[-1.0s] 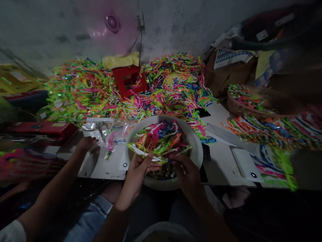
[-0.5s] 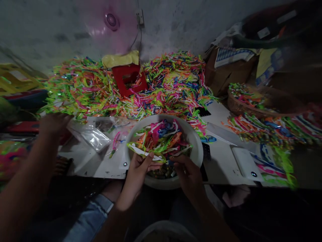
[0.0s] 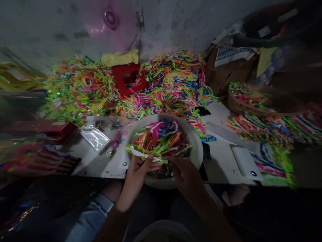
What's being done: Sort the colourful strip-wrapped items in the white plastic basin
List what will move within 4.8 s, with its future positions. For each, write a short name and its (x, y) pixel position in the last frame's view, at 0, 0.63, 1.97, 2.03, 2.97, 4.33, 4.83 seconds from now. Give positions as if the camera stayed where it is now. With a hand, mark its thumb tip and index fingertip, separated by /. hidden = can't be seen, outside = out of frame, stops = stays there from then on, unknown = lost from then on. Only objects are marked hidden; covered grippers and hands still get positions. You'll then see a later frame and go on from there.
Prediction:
yellow-green and white strip-wrapped item: (146, 155) (146, 161) (114, 148) (114, 148) (114, 148) hidden hidden
green and white strip-wrapped item: hidden hidden hidden hidden (161, 154) (134, 154) (113, 149)
left hand: (153, 155)/(149, 152) (157, 166)/(154, 161) unknown
right hand: (172, 165)/(165, 159) (167, 175)/(164, 173) (172, 163)/(170, 162) (174, 157)/(172, 156) unknown

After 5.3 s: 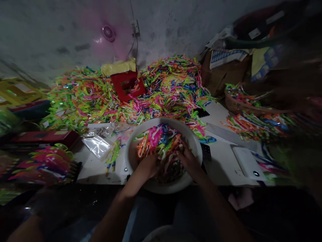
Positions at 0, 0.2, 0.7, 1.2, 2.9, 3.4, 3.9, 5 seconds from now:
yellow-green and white strip-wrapped item: hidden (155, 162) (142, 160) (142, 158) (115, 153) stops
pink and white strip-wrapped item: hidden hidden hidden hidden hidden (155, 153) (152, 156) (144, 157)
left hand: (161, 164)/(162, 161) (153, 169)/(159, 165) (157, 162)/(153, 163) (146, 155)/(149, 154) (141, 151)/(141, 146) (160, 155)/(160, 154) (153, 155)/(154, 152) (149, 156)/(147, 157)
right hand: (176, 151)/(175, 146) (168, 157)/(169, 148) (161, 165)/(160, 164) (163, 175)/(162, 172) (169, 177)/(167, 173) (172, 173)/(169, 172) (173, 174)/(173, 172) (165, 171)/(164, 168)

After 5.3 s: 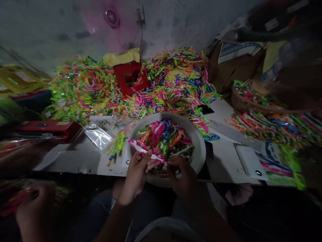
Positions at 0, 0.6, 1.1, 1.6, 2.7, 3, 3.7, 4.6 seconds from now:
pink and white strip-wrapped item: (147, 152) (146, 153) (150, 159) (142, 161) (121, 145) stops
green and white strip-wrapped item: hidden hidden hidden hidden hidden (155, 153) (149, 154) (148, 155)
left hand: (152, 152)/(150, 151) (152, 154)/(150, 152) (156, 160)/(156, 159) (146, 164)/(146, 162) (155, 148)/(154, 148) (148, 153)/(147, 160) (151, 151)/(154, 150) (150, 153)/(143, 163)
right hand: (167, 168)/(168, 167) (163, 170)/(170, 167) (166, 171)/(166, 175) (156, 179)/(150, 177) unknown

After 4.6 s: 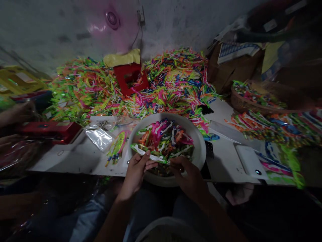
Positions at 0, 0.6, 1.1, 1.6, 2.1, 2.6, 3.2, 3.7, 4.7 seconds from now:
green and white strip-wrapped item: (149, 155) (150, 159) (126, 149) (115, 150) stops
orange and white strip-wrapped item: hidden hidden hidden hidden (152, 148) (152, 149) (151, 153) (149, 152) (151, 161)
left hand: (151, 153)/(144, 163) (153, 156)/(153, 156) (130, 145)/(130, 140) unknown
right hand: (172, 168)/(171, 163) (168, 169)/(168, 166) (163, 172)/(163, 164) (169, 174)/(168, 168) (168, 157)/(165, 144) (174, 169)/(170, 161) (169, 171)/(168, 166) (168, 172)/(166, 164) (166, 174)/(166, 176)

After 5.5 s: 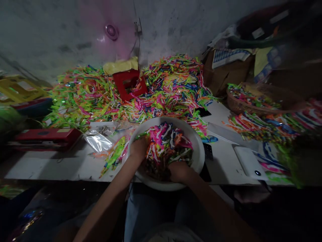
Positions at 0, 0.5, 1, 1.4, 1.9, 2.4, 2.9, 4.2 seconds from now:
orange and white strip-wrapped item: hidden (143, 147) (155, 156) (155, 163) (147, 156) (146, 156) (147, 157) (113, 140)
left hand: (148, 144)/(147, 141) (147, 146)/(145, 146) (159, 158)/(160, 155) (159, 165)/(154, 146) (150, 157)/(152, 155) (153, 160)/(153, 153) (153, 159)/(153, 155) (116, 145)/(116, 143)
right hand: (172, 177)/(171, 173) (171, 169)/(164, 163) (177, 162)/(172, 163) (166, 173)/(166, 176) (173, 166)/(173, 168) (169, 171)/(171, 169) (165, 173)/(167, 168) (164, 176)/(169, 173)

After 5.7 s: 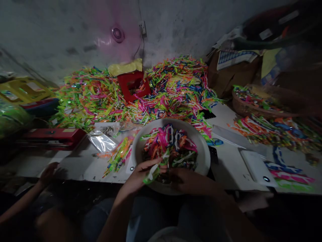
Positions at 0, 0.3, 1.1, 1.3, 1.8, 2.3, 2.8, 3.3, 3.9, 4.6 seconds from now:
green and white strip-wrapped item: (156, 168) (163, 167) (155, 163) (155, 165) (155, 164) (150, 169) (116, 148) (112, 158) stops
left hand: (157, 169)/(161, 161) (161, 168)/(165, 161) (161, 164)/(155, 163) (159, 165)/(155, 161) (160, 166)/(157, 163) (155, 171)/(153, 167) (120, 148)/(112, 140) (160, 159)/(155, 161) (157, 164)/(156, 165) (166, 162)/(164, 157)

